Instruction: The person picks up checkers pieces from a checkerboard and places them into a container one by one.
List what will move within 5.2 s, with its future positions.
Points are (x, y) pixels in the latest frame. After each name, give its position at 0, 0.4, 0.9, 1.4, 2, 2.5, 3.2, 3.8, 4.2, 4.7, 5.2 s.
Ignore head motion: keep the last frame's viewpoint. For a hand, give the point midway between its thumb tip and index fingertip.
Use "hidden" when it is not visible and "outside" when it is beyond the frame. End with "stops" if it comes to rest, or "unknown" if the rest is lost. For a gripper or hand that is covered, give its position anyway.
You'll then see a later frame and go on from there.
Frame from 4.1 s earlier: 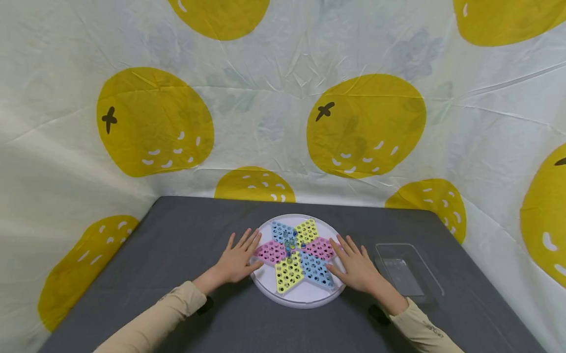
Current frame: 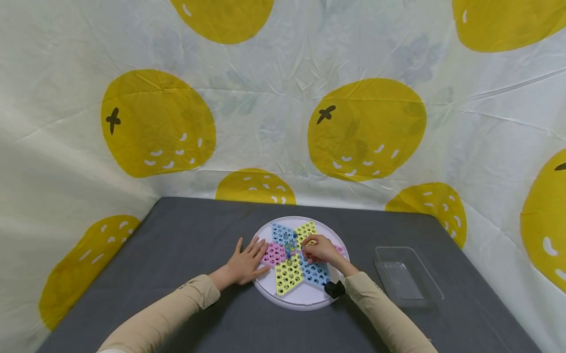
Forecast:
blue glass marble: (302, 248) (302, 248) (303, 246) (310, 245) (322, 247) (337, 250) (363, 254) (382, 260) (394, 261) (403, 260) (404, 260)
right hand: (307, 249) (307, 249) (308, 249) (316, 248) (328, 250) (343, 252) (371, 257) (390, 263) (402, 266) (410, 267) (411, 266)

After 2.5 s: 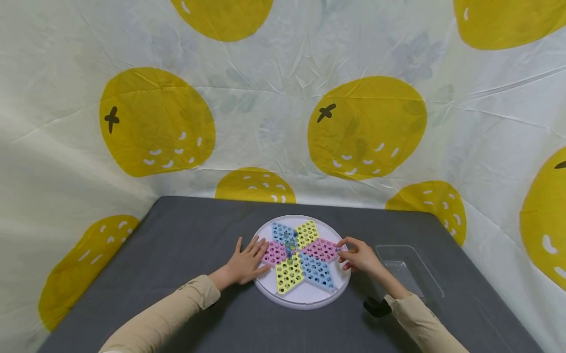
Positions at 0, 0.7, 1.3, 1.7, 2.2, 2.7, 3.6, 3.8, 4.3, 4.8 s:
blue glass marble: (338, 249) (365, 253) (384, 259) (396, 260) (405, 259) (406, 259) (401, 291) stops
right hand: (344, 251) (371, 256) (390, 262) (403, 265) (411, 266) (412, 265) (406, 264) (400, 261) (379, 254) (355, 257)

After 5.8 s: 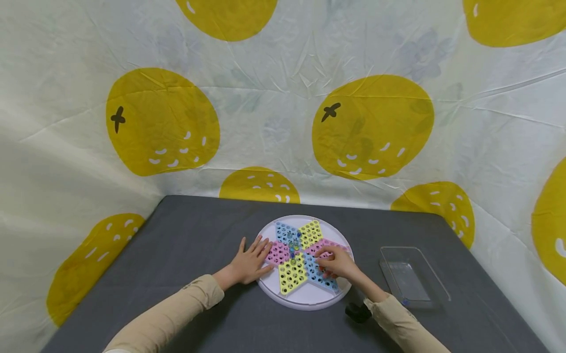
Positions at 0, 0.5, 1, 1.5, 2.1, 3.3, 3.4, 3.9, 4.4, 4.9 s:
yellow glass marble: (294, 262) (294, 262) (294, 262) (294, 262) (294, 261) (294, 262) (294, 261) (300, 260) (312, 263) (327, 264)
right hand: (321, 261) (307, 260) (300, 258) (299, 257) (299, 262) (300, 264) (300, 264) (307, 264) (319, 266) (334, 267)

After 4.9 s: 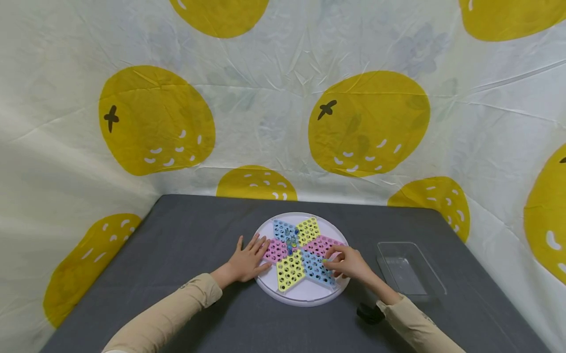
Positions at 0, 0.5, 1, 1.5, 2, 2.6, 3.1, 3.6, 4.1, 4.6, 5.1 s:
yellow glass marble: (325, 261) (343, 259) (361, 259) (378, 259) (392, 260) (405, 262) (407, 262) (389, 278) stops
right hand: (332, 264) (349, 263) (366, 263) (383, 262) (399, 264) (412, 267) (414, 265) (414, 265) (406, 262) (381, 258) (357, 258)

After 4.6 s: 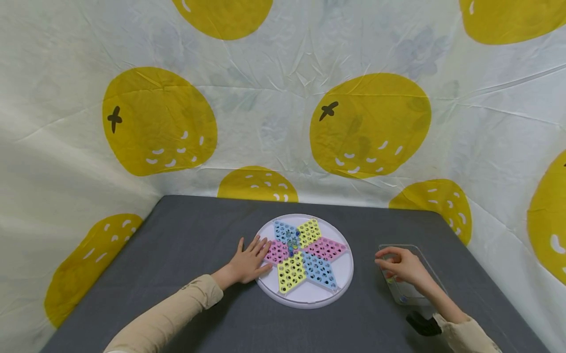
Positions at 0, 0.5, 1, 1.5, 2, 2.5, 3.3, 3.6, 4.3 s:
right hand: (382, 260) (358, 260) (336, 258) (322, 255) (312, 251) (307, 251) (302, 248) stops

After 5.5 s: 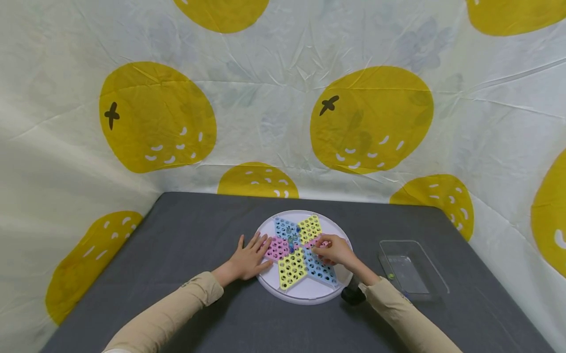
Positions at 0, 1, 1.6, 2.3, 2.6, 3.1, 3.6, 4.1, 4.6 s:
yellow glass marble: (314, 247) (347, 254) (366, 261) (388, 262) (398, 262) (413, 263) (414, 263) (397, 284) (397, 284)
right hand: (320, 251) (354, 258) (373, 264) (395, 265) (406, 265) (420, 265) (421, 265) (419, 263) (401, 259)

